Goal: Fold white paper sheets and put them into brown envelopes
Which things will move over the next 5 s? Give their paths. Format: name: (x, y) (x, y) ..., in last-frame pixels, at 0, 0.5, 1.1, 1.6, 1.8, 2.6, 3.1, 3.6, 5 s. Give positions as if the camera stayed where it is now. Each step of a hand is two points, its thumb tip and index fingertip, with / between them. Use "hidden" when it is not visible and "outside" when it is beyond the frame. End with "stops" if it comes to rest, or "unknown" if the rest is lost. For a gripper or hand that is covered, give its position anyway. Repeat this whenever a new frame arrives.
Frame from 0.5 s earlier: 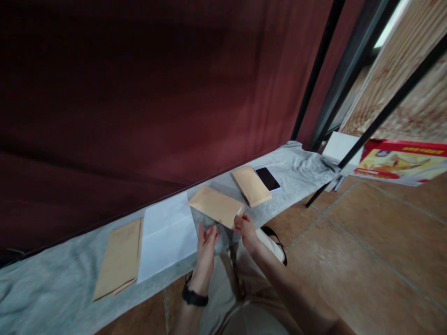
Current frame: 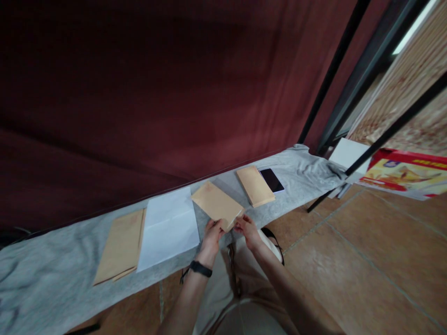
left hand: (224, 220)/(221, 219) (219, 224)/(216, 218) (215, 201)/(214, 190) (220, 198)/(222, 189) (222, 201)/(223, 192) (230, 233)/(231, 220) (221, 232)/(226, 227) (222, 241)/(226, 228) (225, 247)/(225, 229)
right hand: (237, 218)/(237, 219) (237, 222)/(229, 214) (233, 228)/(226, 219) (233, 227)/(226, 219) (233, 227)/(226, 219) (234, 228)/(228, 223) (233, 224)/(230, 223) (227, 236)/(221, 227) (228, 241)/(222, 229)

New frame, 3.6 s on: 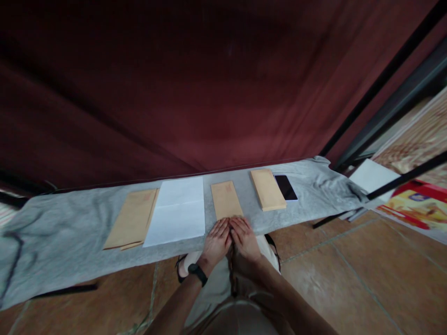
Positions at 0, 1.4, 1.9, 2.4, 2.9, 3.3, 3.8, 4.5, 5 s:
brown envelope: (227, 202) (228, 203) (227, 204) (227, 204) (227, 202) (240, 192) (233, 204) (230, 205) (230, 207)
left hand: (226, 236)/(233, 224) (228, 243)/(231, 224) (233, 245)/(232, 225) (226, 241)/(224, 227) (225, 222)/(220, 212) (231, 214)/(228, 206) (228, 221)/(220, 210) (232, 200)/(232, 190) (237, 193)/(239, 184)
right hand: (234, 232)/(228, 222) (233, 237)/(228, 224) (243, 234)/(238, 221) (240, 235)/(237, 221) (235, 231)/(234, 219) (244, 212)/(242, 217) (239, 223)/(235, 228) (238, 232)/(233, 220) (238, 231)/(233, 219)

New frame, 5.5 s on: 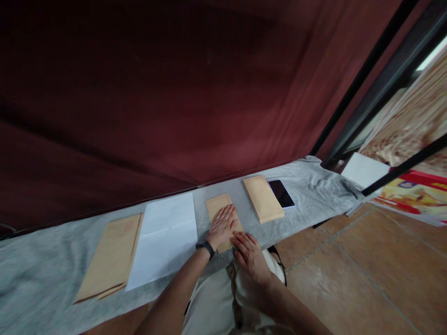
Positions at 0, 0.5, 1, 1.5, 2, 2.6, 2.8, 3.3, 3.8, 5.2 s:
brown envelope: (225, 221) (224, 218) (225, 220) (223, 220) (225, 222) (223, 220) (225, 221) (226, 222) (225, 221) (253, 202)
left hand: (234, 222)/(236, 210) (237, 245)/(242, 230) (236, 265)/(237, 247) (235, 268)/(234, 247) (235, 269)/(234, 247) (230, 271)/(234, 247) (228, 271)/(233, 248) (224, 264)/(223, 250) (223, 264)/(224, 250) (254, 228)/(249, 230)
right hand: (238, 252)/(230, 241) (242, 246)/(238, 232) (233, 252)/(228, 238) (229, 231)/(227, 217) (223, 214)/(222, 202) (231, 239)/(230, 225) (236, 255)/(232, 239) (244, 244)/(241, 232) (242, 234)/(240, 234) (274, 220)/(273, 224)

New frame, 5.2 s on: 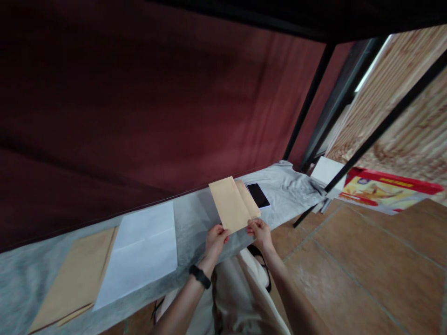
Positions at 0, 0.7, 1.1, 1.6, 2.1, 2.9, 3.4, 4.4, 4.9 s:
brown envelope: (230, 205) (242, 201) stops
white paper sheet: (142, 249) (142, 249) (142, 249) (142, 249) (142, 249) (141, 249) (142, 246) (197, 236) (208, 227)
left hand: (231, 230)/(227, 233) (241, 218)/(237, 218) (236, 221)/(234, 219) (195, 262)/(194, 249) (175, 274)/(170, 263) (167, 274)/(173, 268) (163, 275)/(165, 274) (223, 253)/(229, 250) (222, 258)/(226, 255)
right hand: (249, 219)/(250, 224) (258, 209)/(260, 216) (260, 210)/(262, 216) (236, 232)/(235, 234) (230, 237)/(230, 235) (230, 238)/(230, 235) (230, 237)/(229, 236) (225, 233)/(225, 235) (234, 233)/(234, 229)

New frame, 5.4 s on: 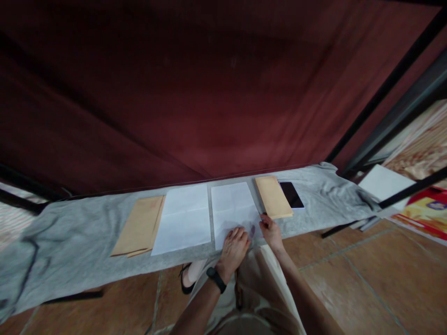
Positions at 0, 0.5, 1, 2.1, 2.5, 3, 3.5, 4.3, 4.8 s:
left hand: (249, 242)/(249, 238) (249, 241)/(246, 233) (240, 221)/(241, 208) (226, 214)/(222, 202) (226, 213)/(221, 203) (226, 213)/(221, 203) (226, 213)/(221, 202) (239, 233)/(240, 219) (228, 244)/(233, 230)

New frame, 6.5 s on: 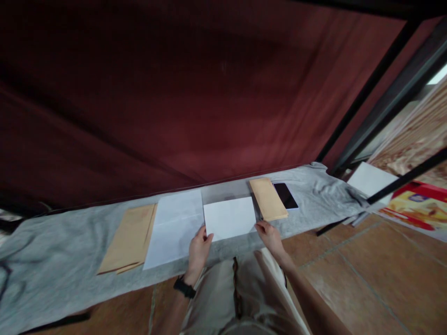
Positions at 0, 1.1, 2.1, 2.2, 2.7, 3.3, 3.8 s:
left hand: (211, 235)/(210, 229) (213, 230)/(212, 219) (227, 220)/(226, 209) (225, 219)/(222, 209) (221, 221)/(214, 211) (228, 230)/(227, 216) (228, 229)/(227, 216)
right hand: (257, 226)/(254, 227) (232, 227)/(231, 216) (230, 215)/(228, 207) (231, 215)/(230, 206) (240, 217)/(244, 206) (236, 224)/(236, 213) (233, 216)/(231, 206)

